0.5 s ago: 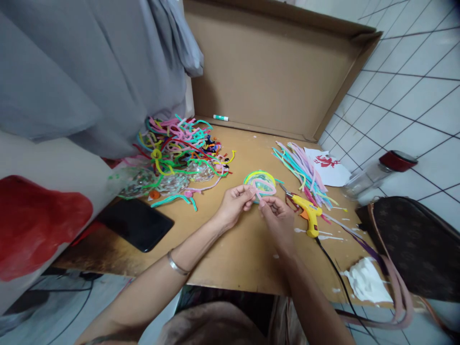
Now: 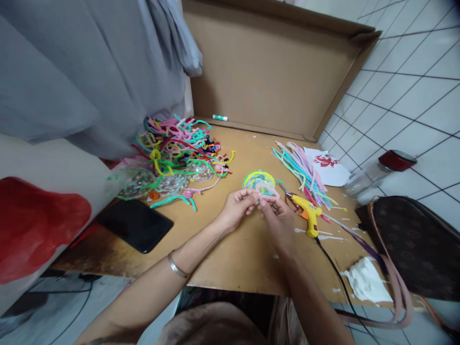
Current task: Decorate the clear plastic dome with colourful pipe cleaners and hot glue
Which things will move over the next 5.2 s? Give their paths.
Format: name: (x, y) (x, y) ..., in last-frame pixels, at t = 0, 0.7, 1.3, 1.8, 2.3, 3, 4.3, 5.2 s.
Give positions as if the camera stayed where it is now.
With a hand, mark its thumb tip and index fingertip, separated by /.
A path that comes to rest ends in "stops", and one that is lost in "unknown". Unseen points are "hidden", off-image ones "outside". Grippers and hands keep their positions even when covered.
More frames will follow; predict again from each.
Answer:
left hand: (263, 194)/(258, 201) (265, 196)/(260, 201) (263, 197)/(254, 208) (266, 201)/(261, 209) (268, 203)/(264, 207) (263, 198)/(259, 204) (262, 195)/(256, 202) (264, 199)/(261, 202)
right hand: (262, 200)/(259, 201) (262, 200)/(262, 199) (261, 202)/(262, 205) (266, 201)/(268, 204) (266, 200)/(269, 206) (264, 199)/(266, 202) (262, 200)/(264, 204) (263, 201)/(264, 207)

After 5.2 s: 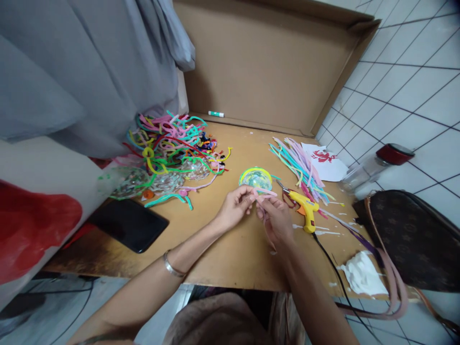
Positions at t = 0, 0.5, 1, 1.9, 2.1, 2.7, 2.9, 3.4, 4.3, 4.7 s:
pink pipe cleaner: (262, 195) (265, 194) (263, 195) (259, 204) (260, 205) (255, 200) (256, 200) (258, 196) (254, 208) (242, 198)
left hand: (260, 195)/(257, 199) (258, 197)/(259, 199) (262, 197)/(262, 204) (261, 197)/(256, 205) (263, 200)/(259, 208) (257, 192)/(251, 201) (259, 194)/(252, 204) (256, 191)/(251, 204) (258, 197)/(251, 192) (239, 180)/(232, 177)
right hand: (258, 198)/(260, 204) (264, 194)/(266, 202) (260, 198)/(261, 204) (268, 190)/(261, 194) (268, 193)/(260, 200) (273, 190)/(266, 202) (271, 191)/(271, 207) (259, 195)/(258, 204) (257, 197)/(257, 200) (247, 208)/(246, 207)

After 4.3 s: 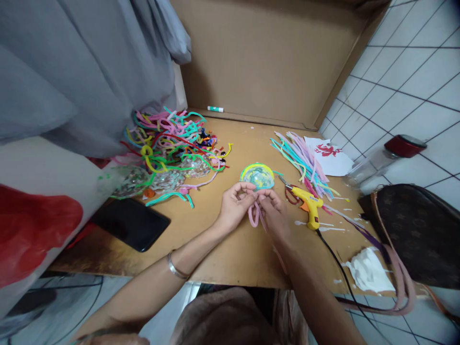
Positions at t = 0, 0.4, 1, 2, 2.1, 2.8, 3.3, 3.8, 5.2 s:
pink pipe cleaner: (257, 206) (243, 195) (254, 194) (252, 197) (251, 195) (271, 193) stops
left hand: (260, 194)/(253, 190) (240, 178)/(234, 175) (247, 178)/(244, 188) (249, 185)/(246, 191) (247, 183)/(244, 189) (261, 200)/(255, 205) (263, 205)/(256, 212) (264, 206)/(259, 213) (266, 202)/(261, 206)
right hand: (259, 195)/(259, 197) (249, 205)/(248, 205) (255, 201)/(253, 202) (254, 201)/(249, 202) (255, 200)/(252, 196) (269, 195)/(264, 197) (268, 192)/(268, 197) (267, 192)/(270, 197) (264, 195)/(266, 199)

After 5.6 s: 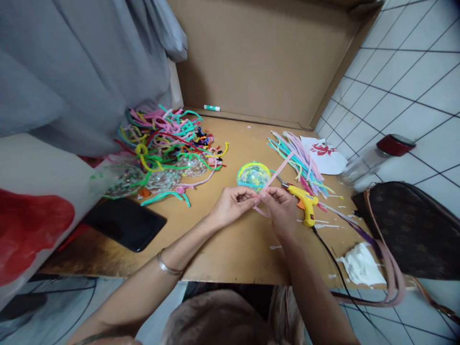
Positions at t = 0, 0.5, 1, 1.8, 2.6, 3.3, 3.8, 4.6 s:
pink pipe cleaner: (264, 192) (263, 196) (259, 194) (256, 197) (250, 187) (251, 183) (247, 182) (250, 188)
left hand: (261, 201)/(258, 203) (263, 202)/(261, 204) (262, 197)/(257, 199) (257, 192)/(253, 193) (245, 177)/(243, 180) (244, 176)/(241, 178) (240, 176)/(239, 177) (247, 183)/(245, 187)
right hand: (261, 192)/(262, 197) (260, 193)/(262, 199) (261, 195)/(254, 191) (260, 195)/(259, 184) (256, 195)/(258, 189) (268, 189)/(270, 188) (268, 192)/(268, 185) (258, 196)/(255, 199)

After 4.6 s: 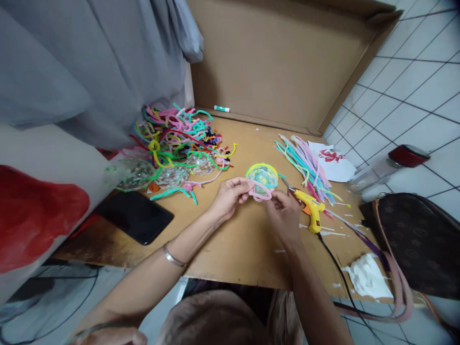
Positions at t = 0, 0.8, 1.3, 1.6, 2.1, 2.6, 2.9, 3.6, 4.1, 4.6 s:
right hand: (265, 199)/(262, 202) (266, 200)/(271, 185) (267, 208)/(260, 201) (258, 220)/(249, 216) (268, 199)/(261, 200) (254, 202)/(251, 207) (253, 204)/(250, 212) (250, 206)/(250, 206) (250, 204)/(250, 200) (254, 202)/(253, 206)

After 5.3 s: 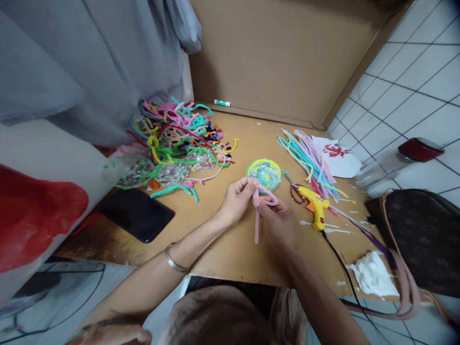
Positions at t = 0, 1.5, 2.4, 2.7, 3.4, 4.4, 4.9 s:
pink pipe cleaner: (259, 196) (266, 193) (268, 192) (269, 194) (269, 195) stops
left hand: (263, 181)/(254, 193) (270, 188)/(265, 194) (273, 189)/(264, 201) (275, 193)/(268, 204) (274, 196)/(263, 206) (275, 197)/(260, 208) (275, 196)/(260, 207)
right hand: (256, 201)/(255, 206) (261, 198)/(261, 198) (271, 196)/(268, 189) (279, 189)/(276, 186) (271, 192)/(275, 185) (270, 195)/(273, 189) (270, 194)/(272, 191)

